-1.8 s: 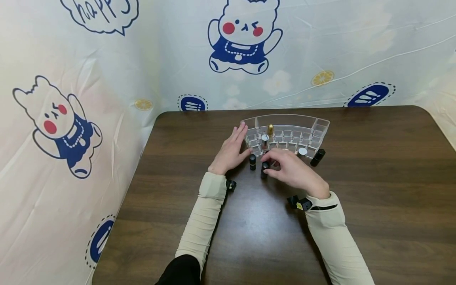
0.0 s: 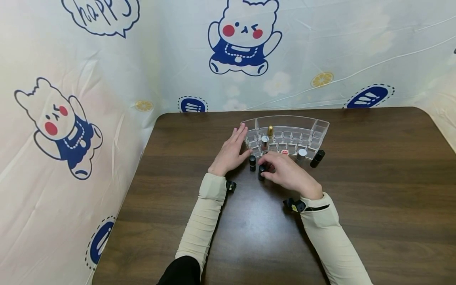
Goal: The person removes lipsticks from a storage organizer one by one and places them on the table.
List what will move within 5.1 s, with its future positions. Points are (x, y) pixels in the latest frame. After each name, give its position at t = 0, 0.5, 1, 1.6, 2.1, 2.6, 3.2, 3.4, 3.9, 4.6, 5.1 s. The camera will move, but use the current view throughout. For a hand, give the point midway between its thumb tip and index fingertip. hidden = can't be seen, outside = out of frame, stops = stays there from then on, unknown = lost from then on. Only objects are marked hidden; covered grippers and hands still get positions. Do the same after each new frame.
right hand: (254, 169) (254, 170) (254, 170) (257, 162) (267, 132) (267, 127) (262, 128) stops

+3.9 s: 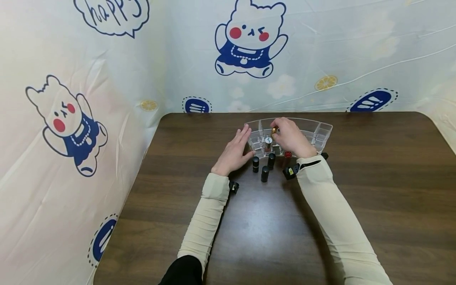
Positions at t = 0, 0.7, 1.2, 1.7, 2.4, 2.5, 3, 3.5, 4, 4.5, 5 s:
gold lipstick: (274, 134) (274, 134) (275, 134) (277, 132) (280, 129) (281, 129) (283, 129) (284, 130) (286, 133) (288, 140) (288, 147)
right hand: (266, 131) (266, 131) (267, 131) (269, 129) (273, 125) (273, 125) (277, 123) (278, 123) (280, 126) (282, 134) (283, 141)

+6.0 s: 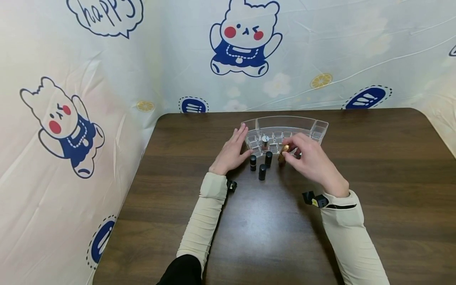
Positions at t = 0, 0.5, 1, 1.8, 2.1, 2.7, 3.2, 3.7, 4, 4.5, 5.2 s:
gold lipstick: (284, 154) (281, 161) (281, 166) (279, 169) stops
right hand: (278, 150) (275, 157) (275, 162) (272, 167) (272, 168) (271, 169) (271, 169) (271, 169) (271, 167) (269, 164) (267, 151)

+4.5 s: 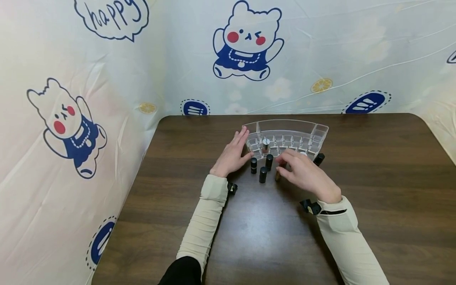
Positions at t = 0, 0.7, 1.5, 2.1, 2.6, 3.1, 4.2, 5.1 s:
right hand: (270, 166) (268, 153) (261, 142) (257, 142) (255, 143) (256, 144) (258, 142) (260, 137)

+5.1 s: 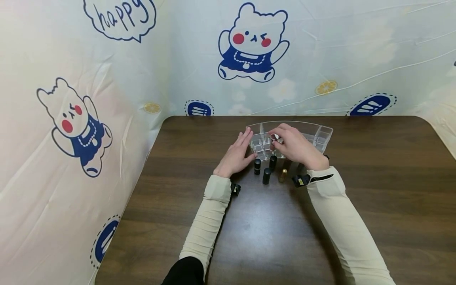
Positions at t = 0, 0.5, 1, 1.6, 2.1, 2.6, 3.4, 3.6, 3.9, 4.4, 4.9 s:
pink lipstick with silver cap: (274, 142) (274, 142) (277, 141) (281, 141) (287, 139) (291, 140) (298, 145) (300, 148) (303, 151) (306, 157) (308, 161)
right hand: (264, 138) (266, 137) (268, 135) (273, 136) (279, 134) (283, 136) (291, 142) (293, 144) (297, 147) (300, 153) (302, 156)

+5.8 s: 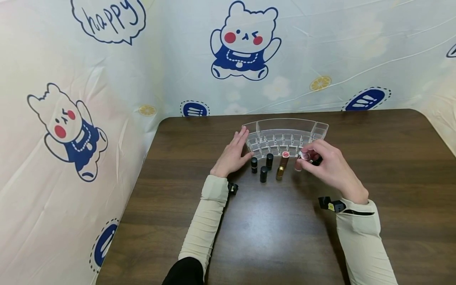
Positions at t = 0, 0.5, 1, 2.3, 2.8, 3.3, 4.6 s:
pink lipstick with silver cap: (301, 162) (300, 164) (300, 166) (298, 170) (297, 171) (297, 171) hidden
right hand: (296, 159) (294, 162) (293, 164) (291, 169) stops

